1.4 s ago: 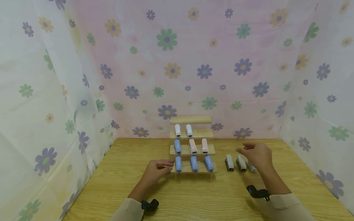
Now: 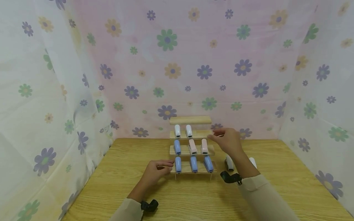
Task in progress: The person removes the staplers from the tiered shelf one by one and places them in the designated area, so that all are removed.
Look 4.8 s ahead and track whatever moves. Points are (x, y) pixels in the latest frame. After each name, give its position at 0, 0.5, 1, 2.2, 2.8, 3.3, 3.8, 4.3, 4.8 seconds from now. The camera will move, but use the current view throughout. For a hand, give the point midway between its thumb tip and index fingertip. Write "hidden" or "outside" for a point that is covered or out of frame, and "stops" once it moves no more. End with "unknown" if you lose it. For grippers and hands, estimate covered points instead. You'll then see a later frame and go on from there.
white stapler: (189, 131) (189, 131) (189, 131) (188, 130) (190, 130) (194, 131) (202, 134) (210, 138) (220, 142)
right hand: (214, 134) (201, 130) (193, 130) (190, 132) (192, 132) (195, 134) (205, 136) (214, 139) (224, 144)

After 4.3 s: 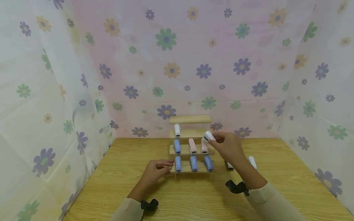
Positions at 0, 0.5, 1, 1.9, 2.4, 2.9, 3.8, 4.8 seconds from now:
white stapler: (210, 137) (220, 142) (230, 146) (249, 150) (259, 154) (262, 159) (263, 162) (262, 163)
right hand: (213, 138) (224, 143) (234, 148) (253, 152) (263, 156) (267, 161) (268, 164) (258, 153)

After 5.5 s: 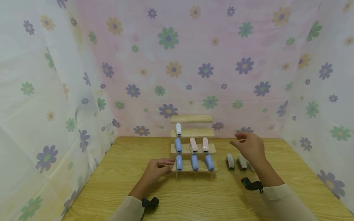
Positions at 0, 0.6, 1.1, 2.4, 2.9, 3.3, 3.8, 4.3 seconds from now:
right hand: (236, 139) (218, 134) (204, 133) (184, 132) stops

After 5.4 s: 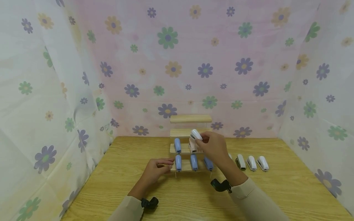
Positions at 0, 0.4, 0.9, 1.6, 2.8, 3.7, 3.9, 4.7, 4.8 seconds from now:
white stapler: (196, 135) (208, 137) (226, 140) (254, 147) (274, 160) (273, 162) (273, 162) (275, 164) (275, 164)
right hand: (200, 139) (212, 142) (229, 144) (258, 151) (278, 165) (277, 167) (277, 164) (265, 152) (262, 150)

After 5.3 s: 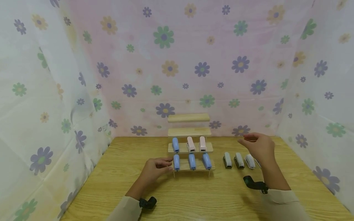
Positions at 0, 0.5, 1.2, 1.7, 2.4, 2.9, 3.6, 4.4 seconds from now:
pink stapler: (202, 144) (202, 144) (202, 144) (203, 143) (205, 142) (205, 143) (216, 146) (227, 160)
right hand: (244, 138) (225, 138) (209, 144) (207, 146) (208, 147) (209, 149) (221, 152) (233, 166)

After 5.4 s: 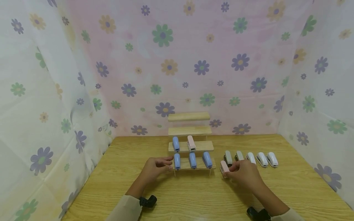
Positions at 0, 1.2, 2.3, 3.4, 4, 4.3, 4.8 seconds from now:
right hand: (230, 175) (229, 176) (226, 163) (203, 145) (196, 143) (194, 143) (193, 145)

